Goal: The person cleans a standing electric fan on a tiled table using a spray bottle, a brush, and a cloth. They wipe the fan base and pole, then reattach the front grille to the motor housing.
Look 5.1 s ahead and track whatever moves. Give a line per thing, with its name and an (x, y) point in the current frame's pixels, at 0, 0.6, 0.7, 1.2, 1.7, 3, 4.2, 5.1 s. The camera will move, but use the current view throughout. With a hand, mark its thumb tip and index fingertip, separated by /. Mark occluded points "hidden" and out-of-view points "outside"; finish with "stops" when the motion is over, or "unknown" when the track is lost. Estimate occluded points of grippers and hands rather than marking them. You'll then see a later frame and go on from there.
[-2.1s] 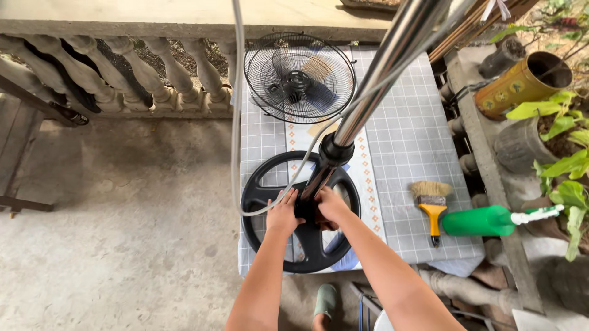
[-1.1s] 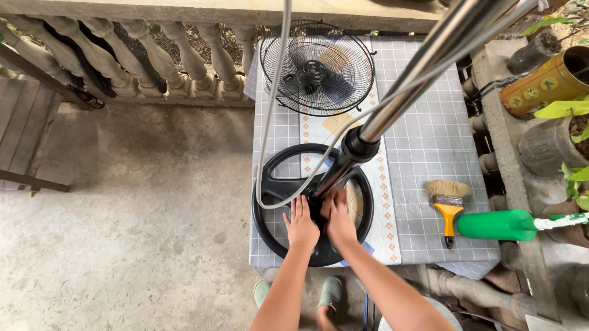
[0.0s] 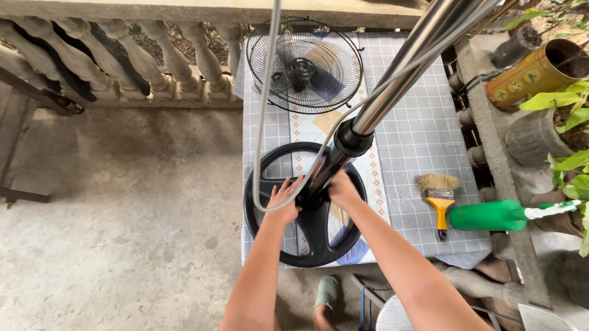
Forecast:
black pedestal fan stand with motor: (352, 138) (355, 135) (356, 136) (355, 142) (365, 170) (360, 156) (347, 137) (352, 160)
brown cloth: (329, 188) (337, 200) (328, 197) (346, 232) (323, 223) (311, 216) (316, 220) (293, 237)
left hand: (299, 210)/(299, 175) (303, 209)/(298, 178) (304, 209)/(299, 178) (324, 208)/(303, 169) (331, 212)/(314, 177) (324, 209)/(315, 170) (307, 204)/(310, 173) (227, 287)/(227, 272)
right hand: (324, 185)/(316, 173) (328, 219)/(328, 199) (326, 217)/(328, 197) (353, 227)/(346, 217) (342, 194)/(325, 189) (331, 176)/(320, 178) (314, 229)/(320, 220) (300, 250)/(298, 238)

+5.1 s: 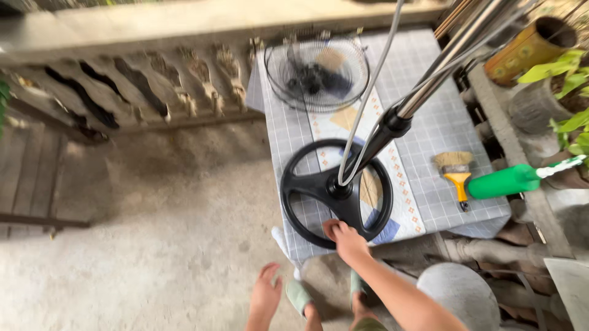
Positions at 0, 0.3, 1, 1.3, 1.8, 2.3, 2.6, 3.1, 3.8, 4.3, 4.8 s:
black pedestal fan stand with motor: (395, 121) (395, 121) (395, 121) (395, 121) (463, 30) (498, 17) (503, 31) (529, 20) (474, 79) (429, 93) (403, 118)
brown cloth: (331, 228) (348, 238) (396, 212) (448, 49) outside outside (499, 29) (553, 39) (454, 62) (421, 135) (406, 141)
left hand: (279, 278)/(277, 265) (298, 270)/(300, 256) (355, 215)/(351, 201) (405, 150)/(402, 123) (452, 80)/outside (519, 31)/outside (521, 45)/outside (536, 51)/outside (522, 111)/(474, 24) (396, 200)/(405, 171) (344, 205)/(350, 195)
right hand: (339, 239)/(336, 228) (348, 247)/(348, 225) (398, 201)/(393, 203) (476, 67)/(463, 42) outside outside outside (527, 17)/(534, 9) (475, 14)/(421, 14) (423, 135)/(434, 94) (400, 149)/(406, 108)

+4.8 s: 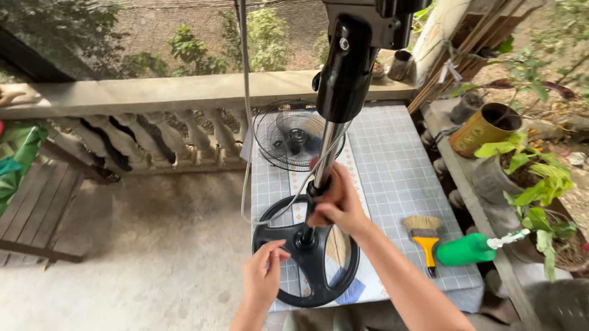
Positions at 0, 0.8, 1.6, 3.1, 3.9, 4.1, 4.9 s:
black pedestal fan stand with motor: (321, 179) (317, 189) (314, 184) (314, 184) (241, 174) (188, 184) (104, 192)
brown cloth: (326, 198) (309, 224) (365, 265) (388, 242) stops
left hand: (277, 251)/(282, 242) (274, 263)/(280, 252) (358, 255)/(358, 249) (359, 239)/(337, 212) (243, 182)/(232, 169) (185, 199)/(173, 182) (95, 199)/(93, 198)
right hand: (323, 204)/(330, 171) (299, 213)/(311, 199) (391, 250)/(377, 246) (333, 215)/(331, 199) (243, 203)/(242, 177) (189, 223)/(186, 196) (126, 227)/(125, 210)

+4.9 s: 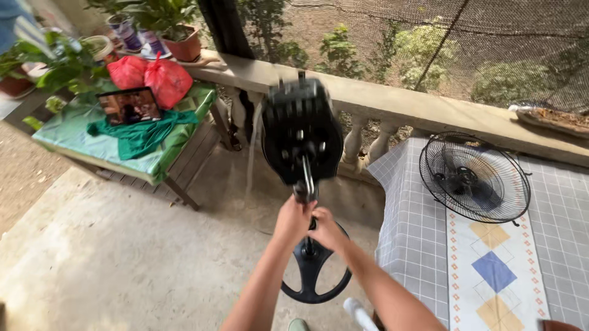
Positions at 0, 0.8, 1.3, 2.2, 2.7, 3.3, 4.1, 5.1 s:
black pedestal fan stand with motor: (305, 188) (350, 140) (356, 128) (362, 117) (360, 116) (360, 114) (359, 119) (370, 123)
left hand: (314, 201)/(308, 197) (345, 159)/(345, 158) (341, 117)/(354, 124) (353, 99)/(360, 108) (353, 97)/(360, 105) (354, 94)/(359, 110) (354, 95)/(360, 108) (367, 97)/(366, 108)
right hand: (308, 226)/(311, 209) (347, 141)/(347, 136) (345, 137)/(352, 128) (385, 110)/(377, 113) (382, 111)/(371, 113) (381, 96)/(380, 103) (380, 114)/(368, 117) (384, 124)/(376, 123)

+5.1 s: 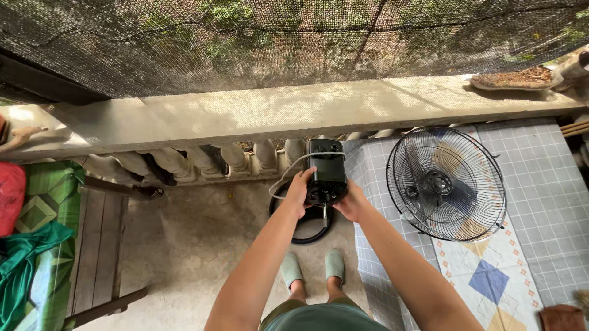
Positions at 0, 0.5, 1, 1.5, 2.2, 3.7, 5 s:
black pedestal fan stand with motor: (323, 182) (312, 186) (319, 184) stops
black wire rear fan grille: (445, 184) (445, 184) (445, 184) (445, 184) (445, 184) (415, 120) (386, 139)
left hand: (311, 168)/(312, 171) (299, 171)/(306, 175) (302, 171)/(314, 178) (296, 174)/(305, 178) (322, 207)/(311, 181) (377, 192)/(370, 164) (357, 208)/(349, 181)
right hand: (340, 179)/(330, 178) (334, 175)/(319, 176) (344, 173)/(321, 175) (343, 171)/(323, 173) (377, 196)/(368, 184) (447, 213)/(448, 205) (414, 187)/(417, 185)

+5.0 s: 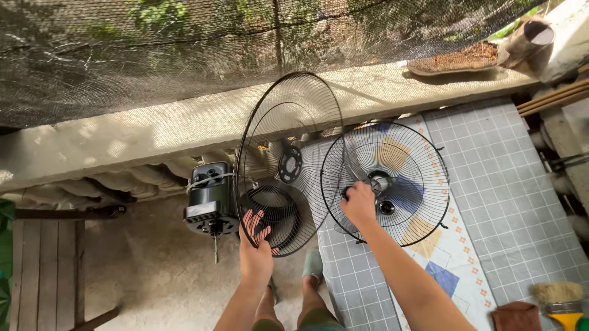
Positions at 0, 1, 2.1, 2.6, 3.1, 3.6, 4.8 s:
black wire rear fan grille: (290, 164) (170, 155) (211, 249) (235, 237) (239, 217) (239, 217) (227, 223)
black plastic lock nut: (349, 193) (291, 242) (326, 221) (335, 223) (332, 205) (331, 205) (277, 231)
left hand: (262, 243)/(253, 214) (182, 270)/(155, 242) (100, 282)/(109, 261) (142, 265)/(149, 250) (150, 240)/(157, 232) (149, 239)/(154, 230) (143, 240)/(145, 228)
right hand: (347, 201)/(351, 198) (282, 240)/(271, 211) (312, 240)/(299, 221) (317, 235)/(309, 219) (314, 219)/(310, 204) (311, 217)/(310, 205) (257, 246)/(263, 232)

